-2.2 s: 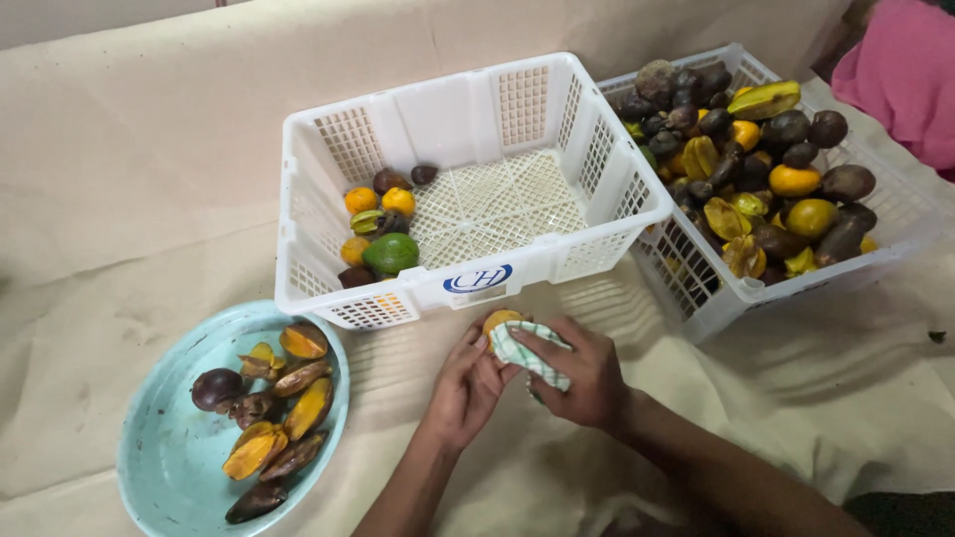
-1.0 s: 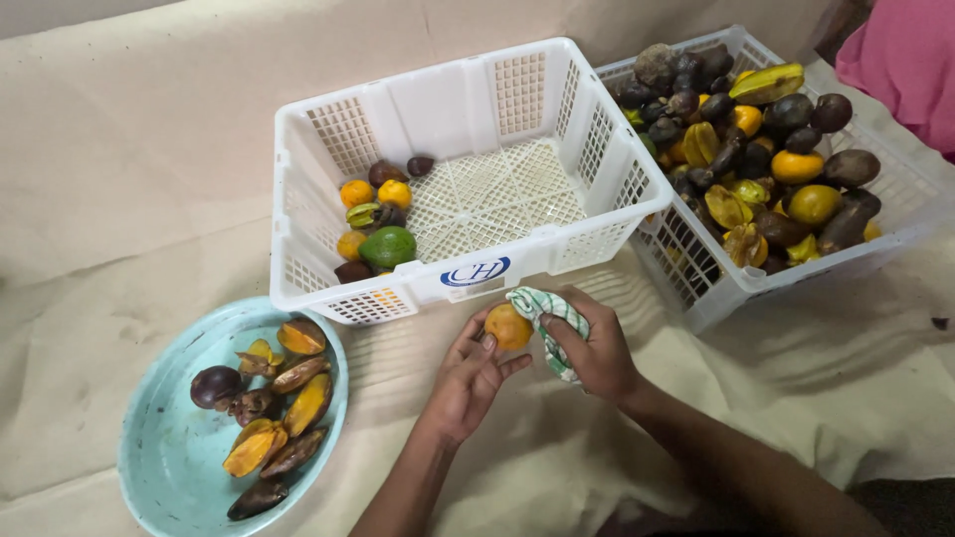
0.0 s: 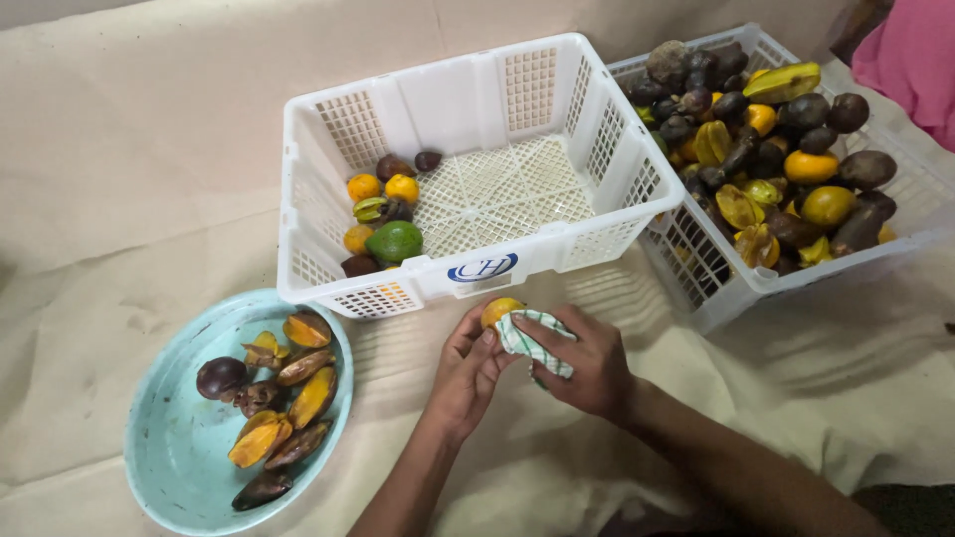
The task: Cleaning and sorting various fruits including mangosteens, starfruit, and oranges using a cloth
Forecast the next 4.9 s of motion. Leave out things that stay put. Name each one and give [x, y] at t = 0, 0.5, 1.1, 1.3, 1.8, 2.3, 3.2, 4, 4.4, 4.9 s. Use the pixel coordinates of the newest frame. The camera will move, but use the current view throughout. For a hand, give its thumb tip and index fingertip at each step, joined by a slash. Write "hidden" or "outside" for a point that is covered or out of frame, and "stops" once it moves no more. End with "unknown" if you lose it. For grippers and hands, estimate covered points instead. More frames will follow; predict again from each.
yellow-orange citrus with greenish tinge: [504, 318] [513, 326] [512, 339] [501, 328] [492, 327] [505, 336] [498, 351] [474, 320] [504, 347] [525, 300]
green and white checked cloth: [534, 342] [555, 324] [549, 334] [542, 347] [549, 342] [547, 339] [531, 369] [539, 350] [539, 362] [539, 362]
left hand: [493, 330]/[497, 297] [512, 343]/[505, 295] [517, 364]/[508, 311] [509, 355]/[495, 293] [478, 331]/[491, 296] [483, 336]/[509, 302] [488, 348]/[524, 316] [489, 338]/[462, 270] [490, 338]/[474, 280] [531, 338]/[512, 341]
right hand: [531, 356]/[517, 322] [552, 315]/[539, 310] [543, 329]/[526, 308] [542, 360]/[526, 326] [547, 358]/[536, 319] [541, 335]/[520, 303] [532, 377]/[513, 340] [521, 347]/[513, 293] [498, 372]/[485, 328] [548, 299]/[522, 282]

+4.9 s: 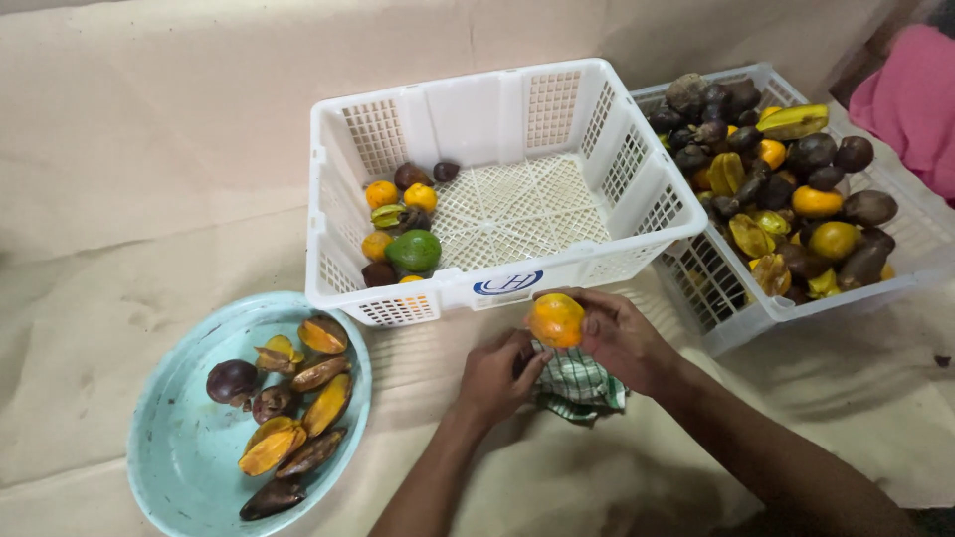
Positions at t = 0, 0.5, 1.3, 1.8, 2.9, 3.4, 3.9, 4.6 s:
yellow-orange citrus with greenish tinge: [557, 319] [538, 333] [534, 346] [535, 342] [524, 342] [477, 176] [441, 191] [452, 194]
left hand: [550, 356]/[530, 357] [560, 378]/[511, 312] [512, 355]/[518, 362] [546, 358]/[528, 325] [516, 345]/[523, 339] [573, 400]/[574, 345] stops
right hand: [582, 320]/[552, 301] [540, 295]/[546, 358] [545, 360]/[528, 320] [568, 342]/[537, 308] [514, 379]/[519, 321] [464, 208]/[462, 159] [440, 206]/[442, 179] [451, 182]/[445, 146]

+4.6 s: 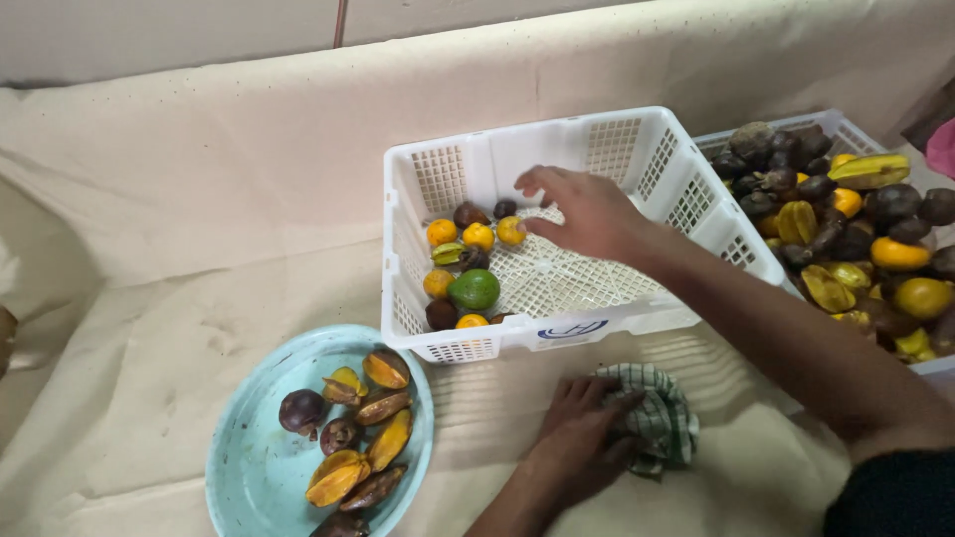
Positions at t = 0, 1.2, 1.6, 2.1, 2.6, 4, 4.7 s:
bright orange with dark blemish: [900, 254] [900, 254] [900, 254] [890, 248] [873, 264] [596, 377] [598, 366]
left hand: [640, 444]/[645, 394] [644, 440]/[642, 395] [640, 436]/[639, 392] [643, 438]/[640, 393] [640, 430]/[629, 379] [598, 389]/[580, 346] [595, 384]/[574, 346]
right hand: [525, 225]/[520, 190] [828, 311]/[826, 310] [879, 266]/[911, 248] [874, 257]/[910, 220] [887, 276]/[909, 238] [614, 361]/[596, 351] [610, 400]/[600, 338]

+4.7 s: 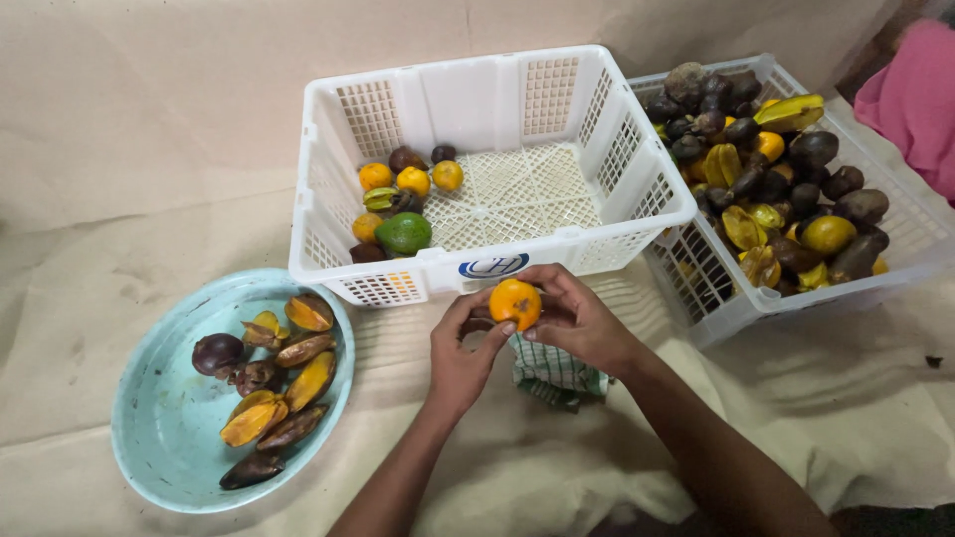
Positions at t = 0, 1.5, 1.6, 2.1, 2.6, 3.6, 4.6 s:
green and white checked cloth: [560, 367] [560, 367] [543, 359] [555, 319] [514, 346] [523, 357] [525, 357]
bright orange with dark blemish: [515, 304] [488, 307] [488, 308] [469, 309] [490, 319] [495, 333] [493, 337]
left hand: [513, 323]/[495, 287] [479, 305]/[484, 281] [474, 306]/[489, 286] [446, 298]/[468, 283] [474, 307]/[501, 295] [480, 321]/[501, 314] [476, 331]/[492, 319]
right hand: [527, 338]/[520, 279] [536, 357]/[534, 308] [525, 381]/[524, 320] [547, 323]/[528, 293] [514, 361]/[492, 340] [521, 365]/[499, 340] [522, 361]/[507, 335]

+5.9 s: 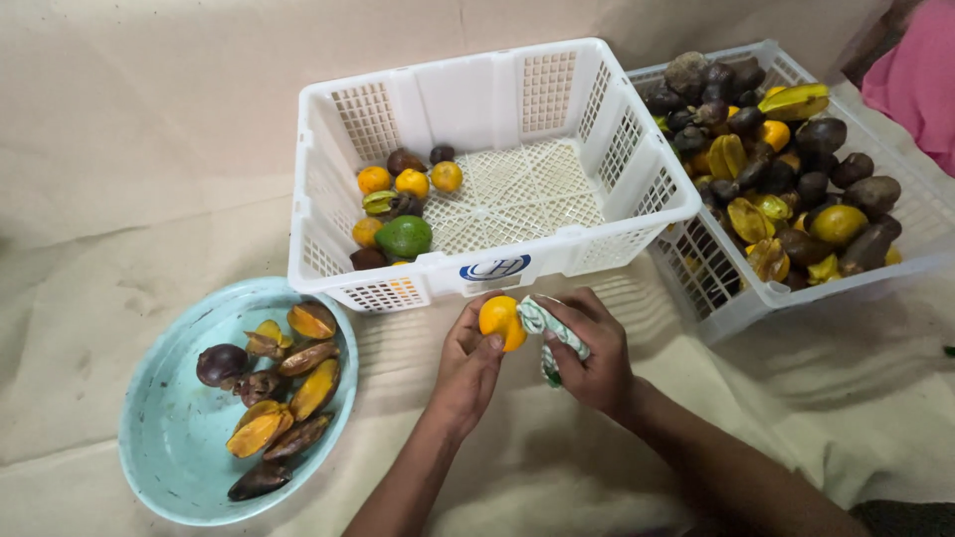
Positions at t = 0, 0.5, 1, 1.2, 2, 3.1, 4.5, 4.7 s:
green and white checked cloth: [551, 333] [551, 333] [555, 326] [538, 346] [565, 327] [550, 348] [562, 329] [542, 352]
bright orange with dark blemish: [501, 322] [510, 326] [518, 336] [508, 328] [533, 343] [517, 331] [522, 330] [517, 322]
left hand: [501, 334]/[499, 295] [516, 343]/[502, 289] [528, 348]/[518, 299] [526, 346]/[512, 302] [546, 375]/[524, 307] [532, 365]/[515, 297] [532, 362]/[516, 300] [525, 354]/[511, 302]
right hand: [549, 329]/[534, 299] [547, 329]/[531, 300] [548, 318]/[532, 294] [532, 351]/[517, 328] [559, 312]/[540, 297] [547, 344]/[527, 319] [556, 311]/[537, 293] [538, 358]/[522, 336]

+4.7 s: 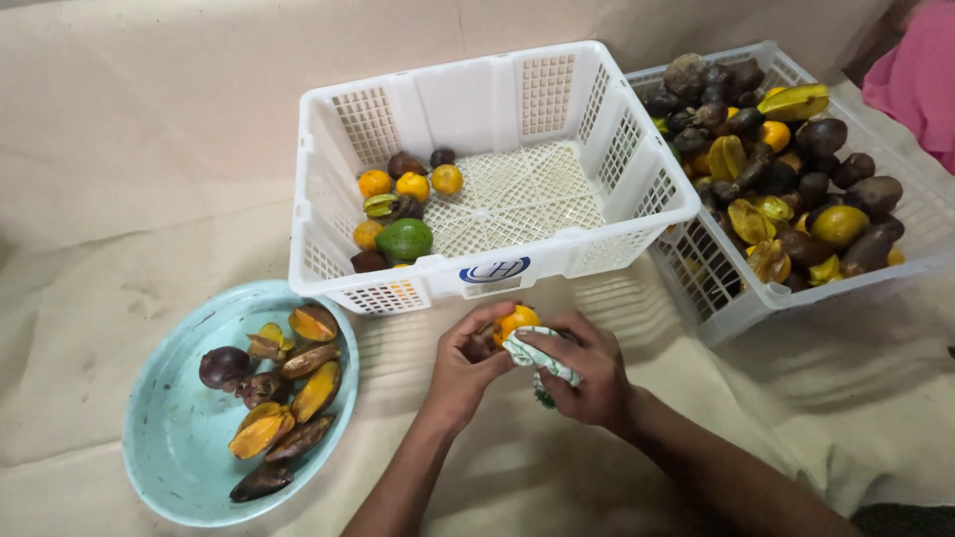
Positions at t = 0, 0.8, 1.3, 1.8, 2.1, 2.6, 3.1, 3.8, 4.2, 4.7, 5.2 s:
green and white checked cloth: [540, 355] [553, 348] [557, 347] [553, 334] [541, 349] [548, 336] [551, 338] [536, 348] [518, 378] [541, 390] [541, 390]
bright orange with dark blemish: [516, 325] [517, 330] [517, 329] [519, 347] [509, 342] [521, 357] [510, 335] [501, 332] [470, 314] [507, 330] [511, 321]
left hand: [524, 357]/[510, 305] [528, 367]/[510, 307] [524, 361]/[510, 302] [531, 369]/[520, 301] [519, 374]/[520, 299] [544, 381]/[519, 291] [521, 357]/[504, 282] [473, 317]/[512, 307] [440, 308]/[488, 286] [518, 346]/[498, 302] [526, 346]/[488, 301]
right hand: [537, 361]/[520, 339] [553, 343]/[531, 322] [551, 350]/[534, 322] [550, 325]/[531, 304] [545, 352]/[524, 322] [545, 326]/[525, 305] [540, 323]/[521, 310] [528, 353]/[516, 326] [503, 423]/[508, 387] [509, 359]/[506, 295] [530, 333]/[516, 291]

